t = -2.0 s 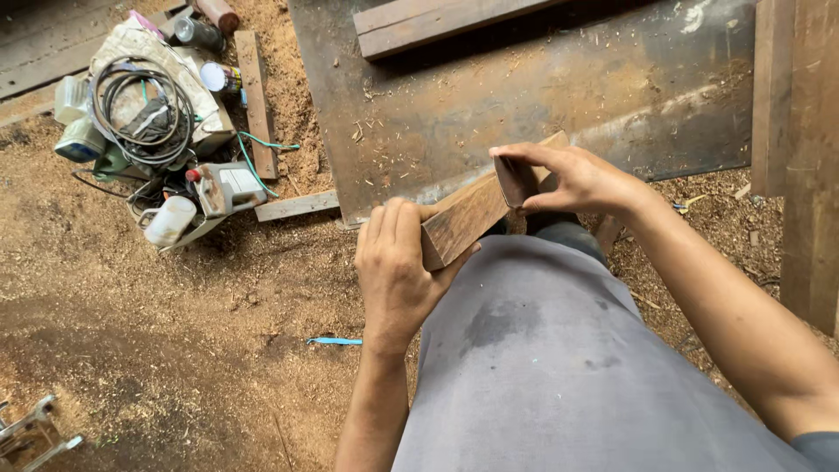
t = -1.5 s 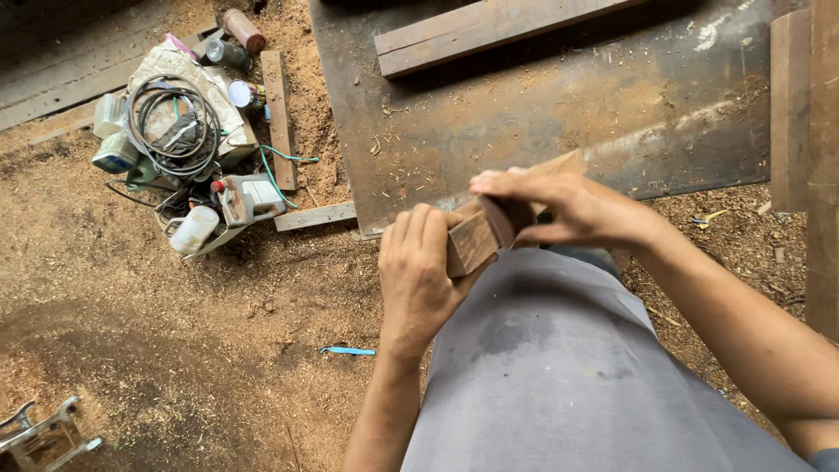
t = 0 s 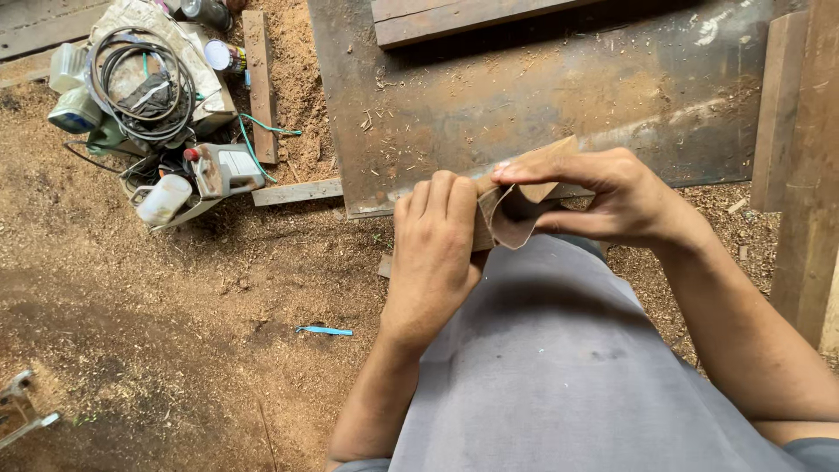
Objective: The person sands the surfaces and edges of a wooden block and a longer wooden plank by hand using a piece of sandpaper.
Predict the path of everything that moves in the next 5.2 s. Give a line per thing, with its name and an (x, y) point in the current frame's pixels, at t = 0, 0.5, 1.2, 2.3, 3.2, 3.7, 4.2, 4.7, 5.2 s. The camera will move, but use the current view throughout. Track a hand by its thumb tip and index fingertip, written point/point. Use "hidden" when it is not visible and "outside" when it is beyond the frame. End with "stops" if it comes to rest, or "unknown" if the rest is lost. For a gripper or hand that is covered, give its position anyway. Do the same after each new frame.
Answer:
brown wooden plank: (505, 203) (500, 209) (501, 212) (436, 193) (555, 196) (542, 219) (508, 197) (473, 215) (480, 227)
dark piece of sandpaper: (513, 215) (507, 200) (512, 207) (455, 190) (532, 222) (634, 278) (520, 228) (509, 213) (488, 249)
left hand: (470, 227)/(474, 197) (473, 234)/(472, 193) (473, 238)/(469, 199) (432, 199)/(443, 143) (509, 221)/(528, 177) (518, 232)/(519, 190) (540, 243)/(511, 159) (529, 241)/(499, 179) (516, 231)/(487, 190)
right hand: (535, 231)/(511, 178) (519, 242)/(485, 157) (515, 240)/(493, 160) (461, 205)/(445, 169) (561, 216)/(540, 185) (629, 301)/(629, 197) (495, 301)/(509, 151) (495, 281)/(489, 153) (483, 296)/(469, 184)

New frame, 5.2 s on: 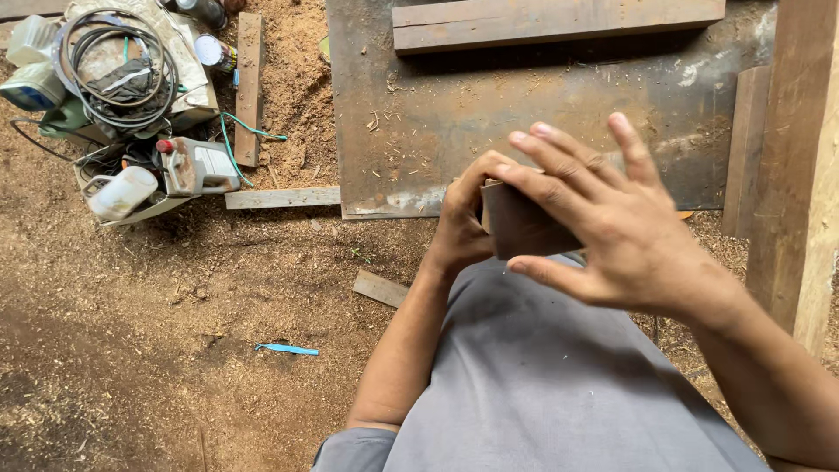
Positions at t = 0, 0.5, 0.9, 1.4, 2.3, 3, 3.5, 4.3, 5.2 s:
brown wooden plank: (505, 212) (513, 214) (515, 215) (536, 215) (596, 186) (577, 222) (593, 186) (588, 221) (575, 195)
dark piece of sandpaper: (528, 220) (543, 190) (559, 197) (577, 168) (571, 234) (617, 168) (576, 246) (616, 165) (597, 165)
left hand: (537, 219)/(517, 176) (564, 225)/(520, 176) (566, 244)/(520, 181) (572, 241)/(536, 167) (599, 252)/(582, 143) (605, 273)/(580, 129) (594, 235)/(581, 134) (620, 230)/(585, 139) (598, 236)/(570, 121)
right hand: (519, 267)/(515, 158) (544, 232)/(525, 153) (514, 255)/(498, 199) (550, 205)/(538, 156) (555, 261)/(545, 229) (588, 209)/(581, 184) (555, 262)/(547, 237) (611, 224)/(604, 221) (600, 227)/(596, 224)

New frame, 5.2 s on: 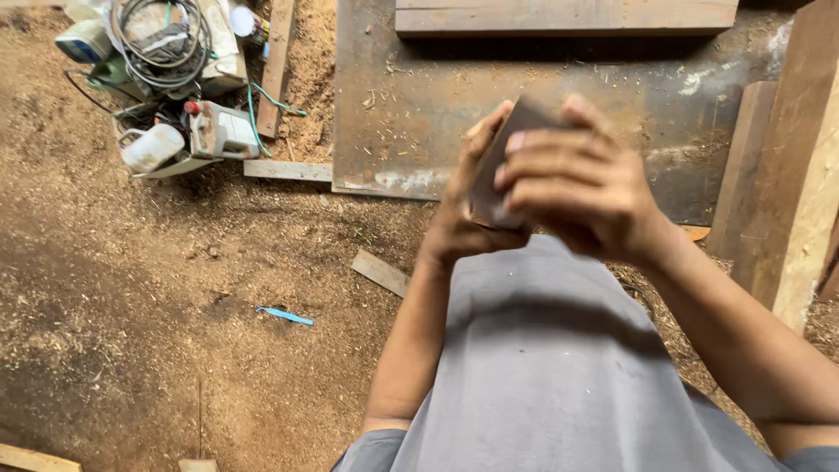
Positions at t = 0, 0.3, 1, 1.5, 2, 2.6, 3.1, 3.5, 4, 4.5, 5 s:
brown wooden plank: (505, 190) (502, 195) (531, 180) (521, 178) (485, 204) (488, 198) (490, 210) (527, 165) (500, 166) (504, 179) (511, 167)
dark piece of sandpaper: (514, 160) (518, 151) (478, 214) (474, 226) (537, 166) (512, 178) (526, 155) (488, 209) (574, 152) (536, 158) (520, 177)
left hand: (529, 233)/(499, 117) (524, 215)/(515, 116) (510, 247)/(519, 143) (506, 233)/(517, 133) (507, 243)/(510, 136) (504, 254)/(511, 129) (509, 243)/(513, 137) (507, 222)/(514, 123) (517, 248)/(489, 101) (524, 255)/(510, 116) (528, 240)/(512, 109)
right hand: (513, 220)/(510, 217) (508, 203)/(505, 209) (491, 233)/(481, 224) (487, 260)/(473, 258) (499, 223)/(499, 224) (494, 232)/(491, 224) (502, 212)/(493, 202) (483, 241)/(475, 236) (572, 161)/(571, 158) (509, 206)/(499, 178) (521, 201)/(510, 185)

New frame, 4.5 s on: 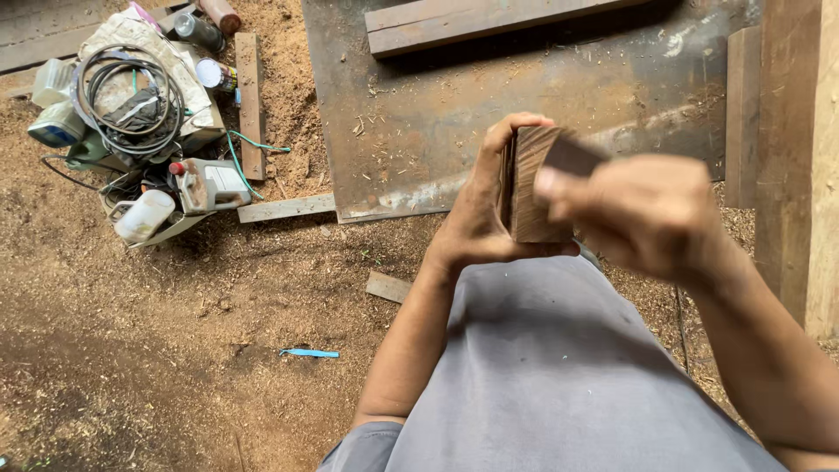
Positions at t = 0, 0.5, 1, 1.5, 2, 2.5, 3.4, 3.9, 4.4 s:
brown wooden plank: (535, 186) (539, 173) (548, 185) (547, 175) (514, 177) (532, 191) (504, 179) (478, 175) (441, 180)
dark piece of sandpaper: (572, 161) (555, 183) (583, 110) (546, 218) (596, 171) (587, 141) (558, 161) (496, 114) (476, 166)
left hand: (569, 258)/(531, 122) (568, 242)/(531, 115) (571, 259)/(540, 124) (563, 252)/(536, 115) (520, 245)/(503, 133) (546, 234)/(522, 157) (504, 223)/(478, 118) (459, 163)/(455, 112) (418, 167)/(413, 121)
right hand: (550, 215)/(537, 189) (561, 207)/(547, 193) (575, 150)/(568, 130) (547, 244)/(539, 228) (599, 174)/(603, 160) (603, 156)/(575, 121) (590, 175)/(550, 163) (507, 159)/(483, 130) (485, 168)/(468, 151)

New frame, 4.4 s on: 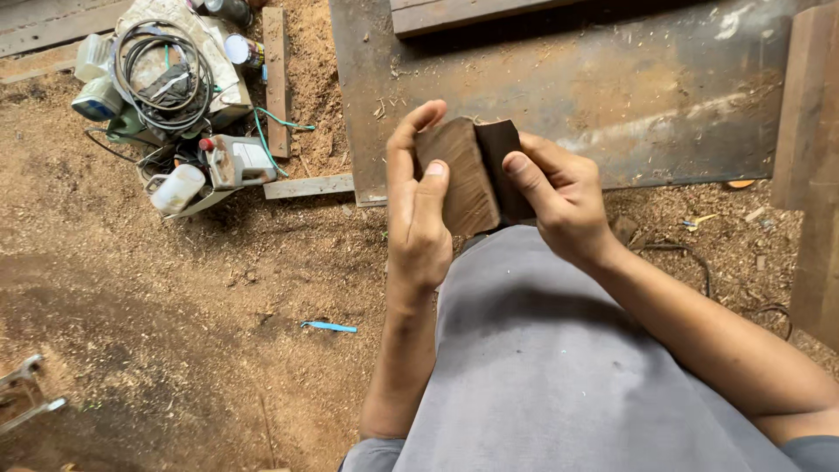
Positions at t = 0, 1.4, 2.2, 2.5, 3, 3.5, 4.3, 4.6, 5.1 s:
brown wooden plank: (461, 177) (473, 189) (478, 178) (479, 171) (491, 167) (492, 174) (481, 174) (474, 174) (474, 188)
dark piece of sandpaper: (501, 160) (490, 184) (503, 195) (508, 219) (509, 226) (520, 219) (491, 211) (493, 204) (497, 171)
left hand: (438, 163)/(434, 113) (455, 176)/(450, 150) (458, 149)/(456, 131) (457, 146)/(453, 128) (461, 141)/(457, 123) (476, 147)/(473, 129) (450, 153)/(450, 133) (452, 160)/(449, 139) (462, 165)/(456, 144)
right hand: (511, 163)/(493, 144) (499, 214)/(497, 196) (501, 194)/(499, 185) (519, 238)/(508, 220) (513, 212)/(508, 206) (533, 232)/(525, 221) (496, 221)/(494, 206) (498, 199)/(498, 185) (499, 163)/(497, 153)

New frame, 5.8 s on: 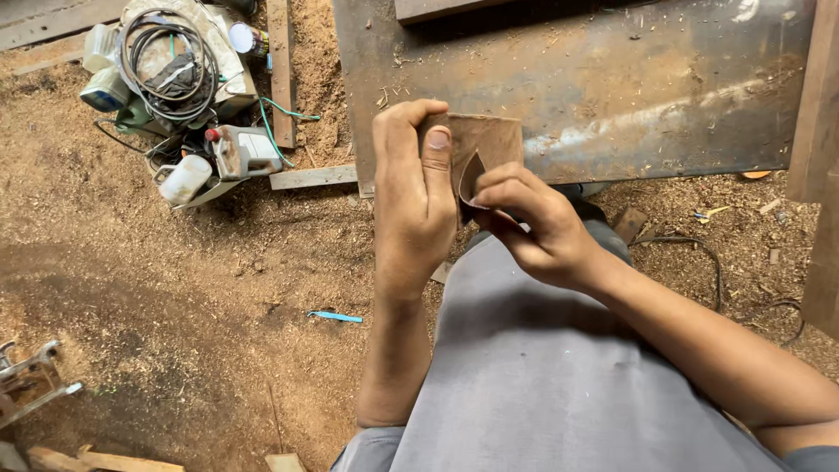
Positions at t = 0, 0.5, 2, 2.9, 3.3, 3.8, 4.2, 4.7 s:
brown wooden plank: (472, 151) (493, 164) (473, 164) (571, 143) (585, 136) (585, 145) (572, 145) (567, 158)
dark piece of sandpaper: (473, 190) (518, 139) (502, 158) (535, 177) (521, 163) (537, 146) (561, 142) (607, 141)
left hand: (434, 123)/(439, 106) (484, 142)/(486, 115) (468, 190)/(446, 139) (490, 195)/(453, 162) (502, 208)/(479, 149) (496, 199)/(482, 139) (478, 175)/(467, 143) (509, 153)/(502, 148)
right hand: (491, 212)/(484, 198) (518, 148)/(516, 139) (502, 174)/(502, 163) (533, 174)/(540, 167) (516, 164)/(523, 154) (530, 146)/(535, 139) (546, 147)/(547, 132) (588, 148)/(596, 137)

